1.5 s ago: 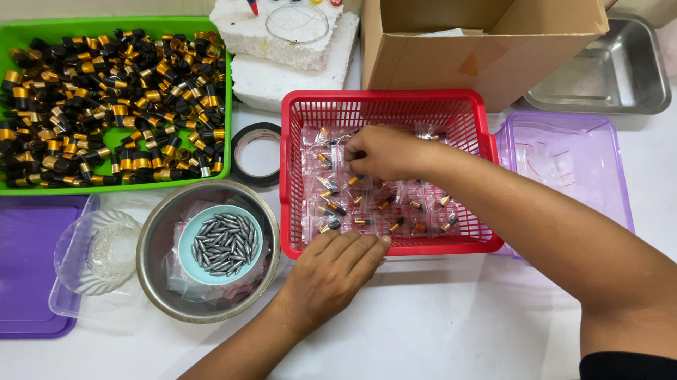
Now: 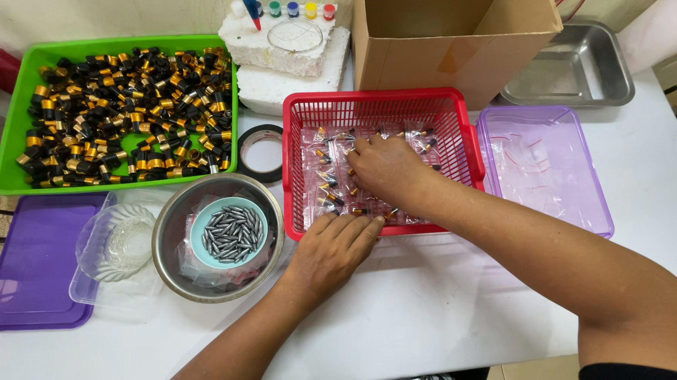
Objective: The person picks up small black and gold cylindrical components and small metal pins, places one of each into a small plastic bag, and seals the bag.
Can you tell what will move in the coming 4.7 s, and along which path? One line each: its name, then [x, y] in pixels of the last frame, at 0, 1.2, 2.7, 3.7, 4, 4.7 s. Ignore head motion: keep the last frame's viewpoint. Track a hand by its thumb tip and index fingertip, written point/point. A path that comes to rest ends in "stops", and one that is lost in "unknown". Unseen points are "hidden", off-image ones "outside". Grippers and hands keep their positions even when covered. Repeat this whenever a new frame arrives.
left hand: [376, 245]/[385, 225] [376, 244]/[382, 230] [88, 168]/[80, 171] [170, 177]/[179, 170] [254, 206]/[257, 203] [236, 232]/[225, 220]
right hand: [359, 184]/[360, 168] [419, 202]/[425, 184] unknown

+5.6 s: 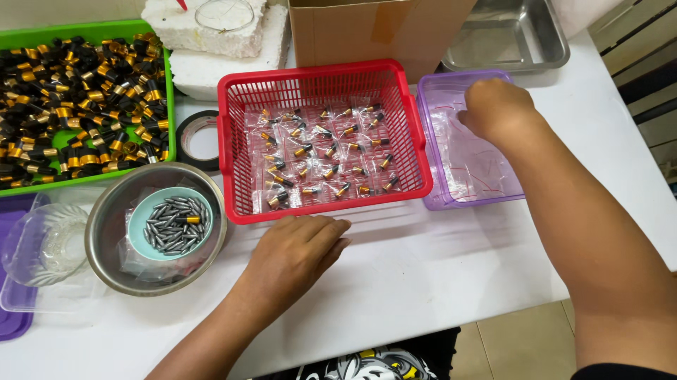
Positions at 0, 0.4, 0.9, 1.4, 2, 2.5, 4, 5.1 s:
small clear zip bag: hidden hidden [476, 87] [346, 174] [325, 151] [321, 153] [322, 168] [330, 185]
left hand: [347, 246]/[345, 231] [334, 249]/[333, 235] [334, 241]/[330, 229] [359, 193]/[346, 137] [336, 166]/[314, 132] [338, 171]/[321, 135] [352, 194]/[342, 162] [335, 203]/[346, 180]
right hand: [469, 120]/[479, 122] [508, 113]/[498, 115] [493, 86]/[488, 101] [340, 169]/[343, 177] [338, 152]/[337, 158] [335, 145]/[334, 152] [391, 283]/[333, 153] [400, 257]/[314, 222]

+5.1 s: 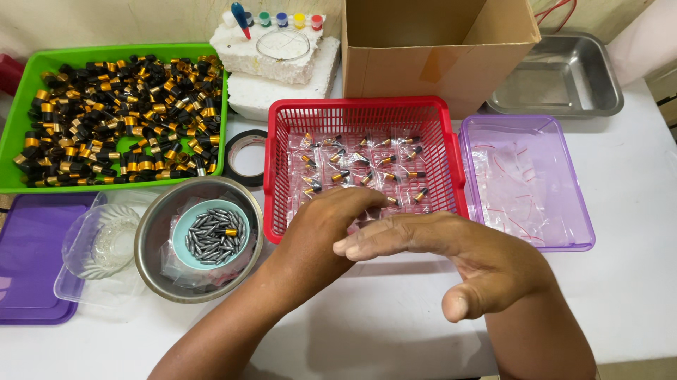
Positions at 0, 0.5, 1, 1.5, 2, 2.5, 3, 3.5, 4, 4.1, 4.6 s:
black and gold cylindrical component: [227, 232] [227, 232] [227, 232] [227, 232] [227, 232] [227, 232] [227, 232] hidden hidden hidden [316, 208]
small clear zip bag: [370, 216] [371, 221] [374, 224] [377, 227] [380, 230] [379, 229] [334, 197] [218, 162] [233, 182] [233, 180] [274, 175]
left hand: [374, 235]/[387, 214] [391, 239]/[398, 211] [394, 239]/[401, 234] [405, 242]/[412, 219] [402, 249]/[402, 228] [407, 243]/[403, 230] [354, 212]/[347, 183] [257, 181]/[228, 135] [268, 206]/[253, 155] [267, 205]/[250, 155] [299, 200]/[284, 150]
right hand: [455, 314]/[360, 258] [492, 280]/[382, 240] [472, 263]/[387, 234] [461, 253]/[362, 222] [463, 256]/[360, 185] [472, 264]/[355, 192] [562, 230]/[444, 159] [265, 258]/[261, 235] [194, 222]/[191, 200] [195, 223]/[188, 203] [306, 222]/[308, 215]

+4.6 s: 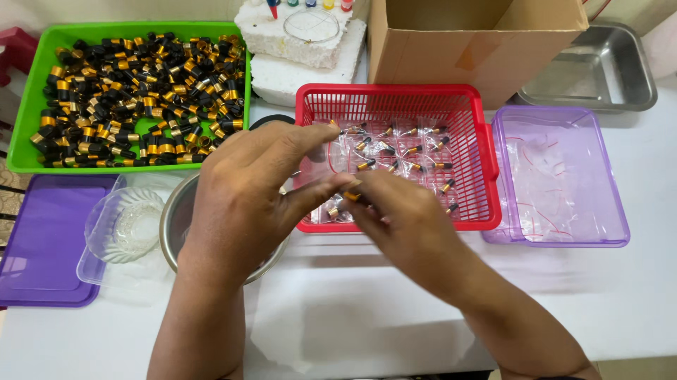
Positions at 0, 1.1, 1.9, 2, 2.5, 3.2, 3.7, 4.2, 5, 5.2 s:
black and gold cylindrical component: [354, 196] [395, 178] [388, 183] [390, 186] [391, 181] [393, 190] hidden hidden hidden hidden
small clear zip bag: [326, 160] [394, 176] [384, 174] [381, 178] [381, 180] [391, 187] [396, 180] [403, 181] [399, 177] [404, 182]
left hand: [351, 187]/[337, 135] [410, 199]/[395, 165] [403, 205]/[398, 143] [400, 203]/[400, 145] [399, 197]/[393, 190] [402, 205]/[399, 203] [398, 193]/[397, 183] [404, 193]/[399, 191] [401, 188]/[394, 189] [405, 193]/[398, 192]
right hand: [346, 211]/[347, 204] [419, 186]/[410, 181] [411, 190]/[398, 185] [413, 190]/[400, 189] [410, 194]/[402, 193] [401, 195]/[401, 186] [403, 190]/[404, 189] [407, 196]/[410, 197] [404, 191]/[407, 192] [405, 194]/[415, 198]

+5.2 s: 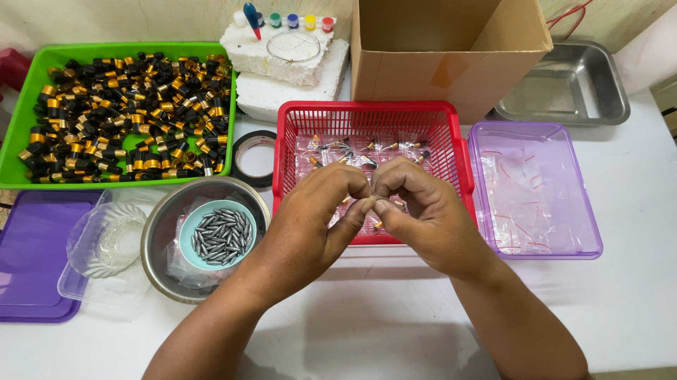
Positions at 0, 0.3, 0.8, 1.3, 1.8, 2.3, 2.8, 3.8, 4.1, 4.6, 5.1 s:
black and gold cylindrical component: hidden hidden hidden hidden [343, 188] [349, 192] [362, 200] [378, 218] [384, 225] [389, 192] [389, 184]
small clear zip bag: [372, 197] [380, 194] [377, 187] [375, 188] [355, 188] [361, 191] [375, 198] [390, 216] [393, 219] [397, 185] [386, 178]
left hand: [371, 208]/[365, 207] [369, 206]/[363, 206] [369, 199]/[363, 198] [365, 196]/[358, 193] [367, 200]/[365, 192] [370, 205]/[370, 200] [382, 215]/[377, 211] [368, 219]/[359, 220] [363, 214]/[355, 216] [348, 191]/[343, 196] [358, 197]/[352, 185]
right hand: [375, 209]/[384, 212] [374, 211]/[380, 208] [376, 204]/[376, 201] [386, 198]/[386, 199] [376, 203]/[373, 205] [375, 207]/[377, 209] [382, 219]/[396, 231] [395, 232]/[414, 243] [403, 226]/[415, 240] [383, 213]/[378, 195] [384, 192]/[374, 192]

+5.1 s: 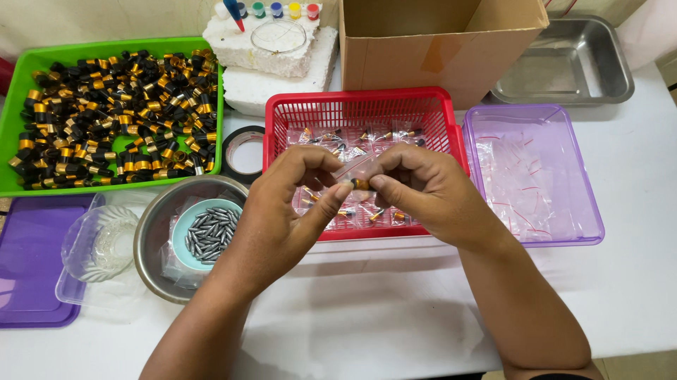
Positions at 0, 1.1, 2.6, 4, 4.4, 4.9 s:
black and gold cylindrical component: [361, 184] [345, 188] stops
small clear zip bag: [358, 177] [344, 185] stops
left hand: [346, 192]/[341, 180] [170, 187]/[179, 188] [185, 189]/[191, 191] [358, 272]/[354, 233] [357, 269]/[354, 233] [352, 272]/[347, 237]
right hand: [375, 186]/[365, 186] [349, 181]/[357, 192] [460, 116]/[460, 115] [360, 270]/[366, 233] [378, 270]/[381, 238] [377, 264]/[372, 235]

